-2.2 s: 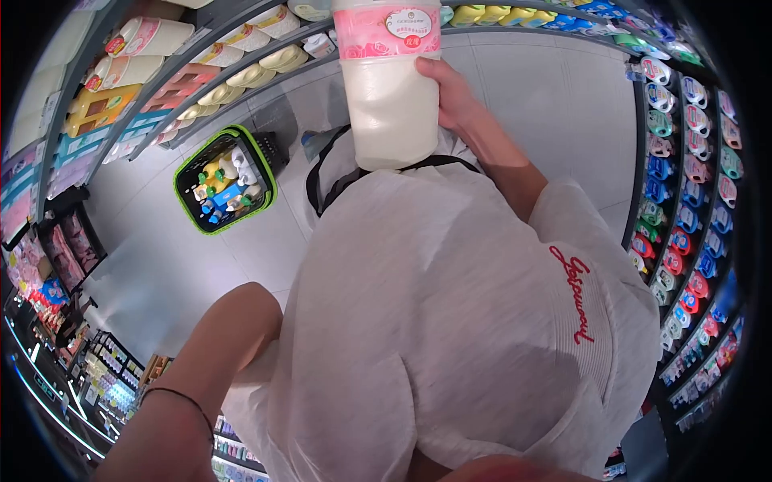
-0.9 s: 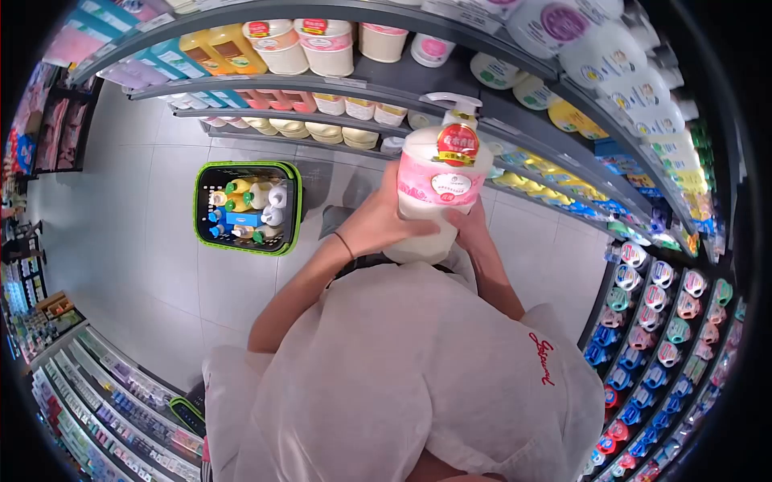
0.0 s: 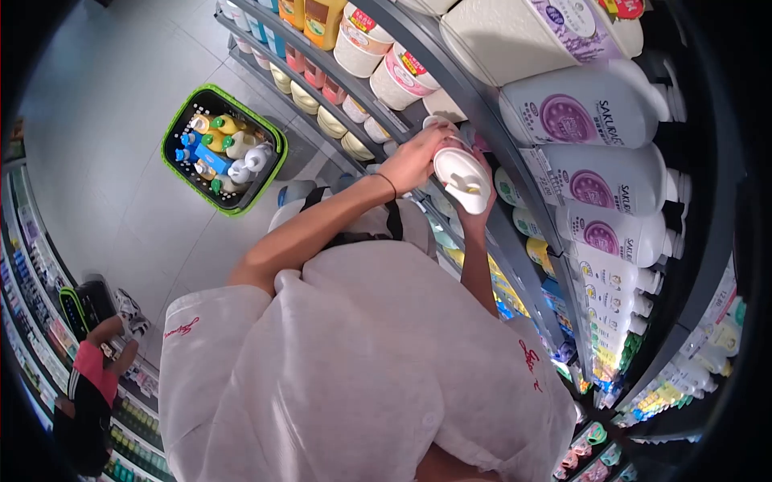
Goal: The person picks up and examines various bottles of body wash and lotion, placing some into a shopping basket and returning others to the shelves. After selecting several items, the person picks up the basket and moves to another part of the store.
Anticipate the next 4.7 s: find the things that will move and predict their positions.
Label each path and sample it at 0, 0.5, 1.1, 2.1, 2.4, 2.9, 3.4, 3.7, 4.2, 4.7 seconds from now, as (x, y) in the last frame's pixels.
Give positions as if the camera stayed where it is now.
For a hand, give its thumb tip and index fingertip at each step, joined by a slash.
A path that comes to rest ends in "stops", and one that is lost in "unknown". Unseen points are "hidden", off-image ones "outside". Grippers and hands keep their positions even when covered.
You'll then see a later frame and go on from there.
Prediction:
white pump bottle with pink label: (456, 166) (451, 135) (450, 117) stops
black shopping basket with green rim: (224, 149) (224, 149) (224, 149) (224, 149) (224, 149) (237, 173) (235, 170) (246, 176) (255, 190) (261, 198)
yellow bottle with green pump: (224, 124) (224, 124) (224, 124) (224, 124) (230, 127) (239, 131) (250, 136) (255, 141) (265, 152) (266, 154)
left hand: (443, 161)/(453, 135) (435, 150)/(436, 110) (437, 136)/(433, 101) (271, 242)/(265, 242) (233, 225)/(226, 229) (221, 195)/(213, 205) (227, 202)/(217, 211) (233, 210)/(224, 218) (246, 222)/(236, 229) (251, 229)/(241, 234)
right hand: (452, 176)/(474, 151) (447, 151)/(453, 134) (445, 141)/(453, 127) (340, 198)/(338, 193) (280, 150)/(296, 133) (262, 136)/(273, 122) (270, 142)/(280, 132) (280, 151)/(288, 140) (294, 165)/(302, 155) (297, 171)/(306, 160)

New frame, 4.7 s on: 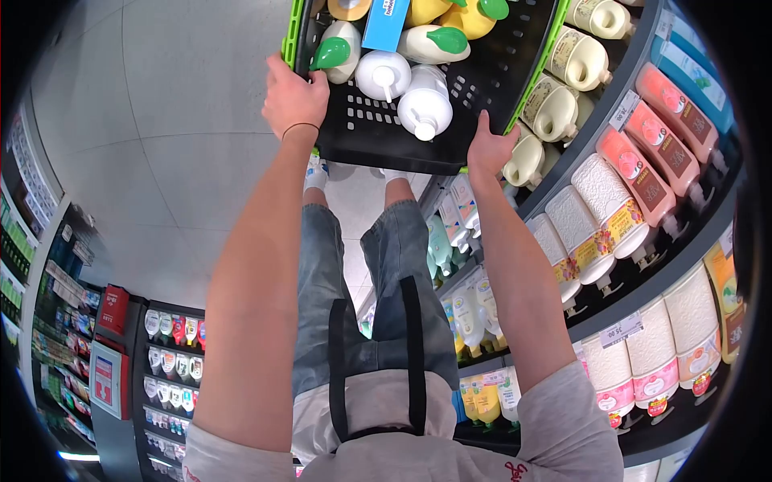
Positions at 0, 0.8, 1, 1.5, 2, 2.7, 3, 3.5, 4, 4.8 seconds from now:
black shopping basket with green rim: (410, 70) (409, 92) (408, 99) (406, 109) (402, 120) (393, 125) (390, 128) (401, 124) (436, 114) (422, 157)
yellow bottle with green pump: (473, 17) (464, 41) (462, 48) (456, 63) (452, 77) (447, 79) (453, 74) (455, 78) (479, 80) outside
left hand: (312, 73)/(281, 58) (312, 108)/(281, 92) (313, 112)/(281, 100) (310, 134)/(281, 120) (310, 149)/(283, 135) (307, 154)/(281, 140) (306, 154)/(280, 140) (311, 150)/(282, 141) (318, 150)/(285, 142) (209, 252)/(200, 236)
right hand: (485, 112)/(509, 120) (473, 138)/(496, 144) (472, 145)/(494, 150) (464, 159)/(481, 164) (457, 170)/(474, 175) (444, 111)/(470, 100) (428, 89)/(456, 82) (425, 92)/(441, 80) (455, 100)/(492, 83) outside

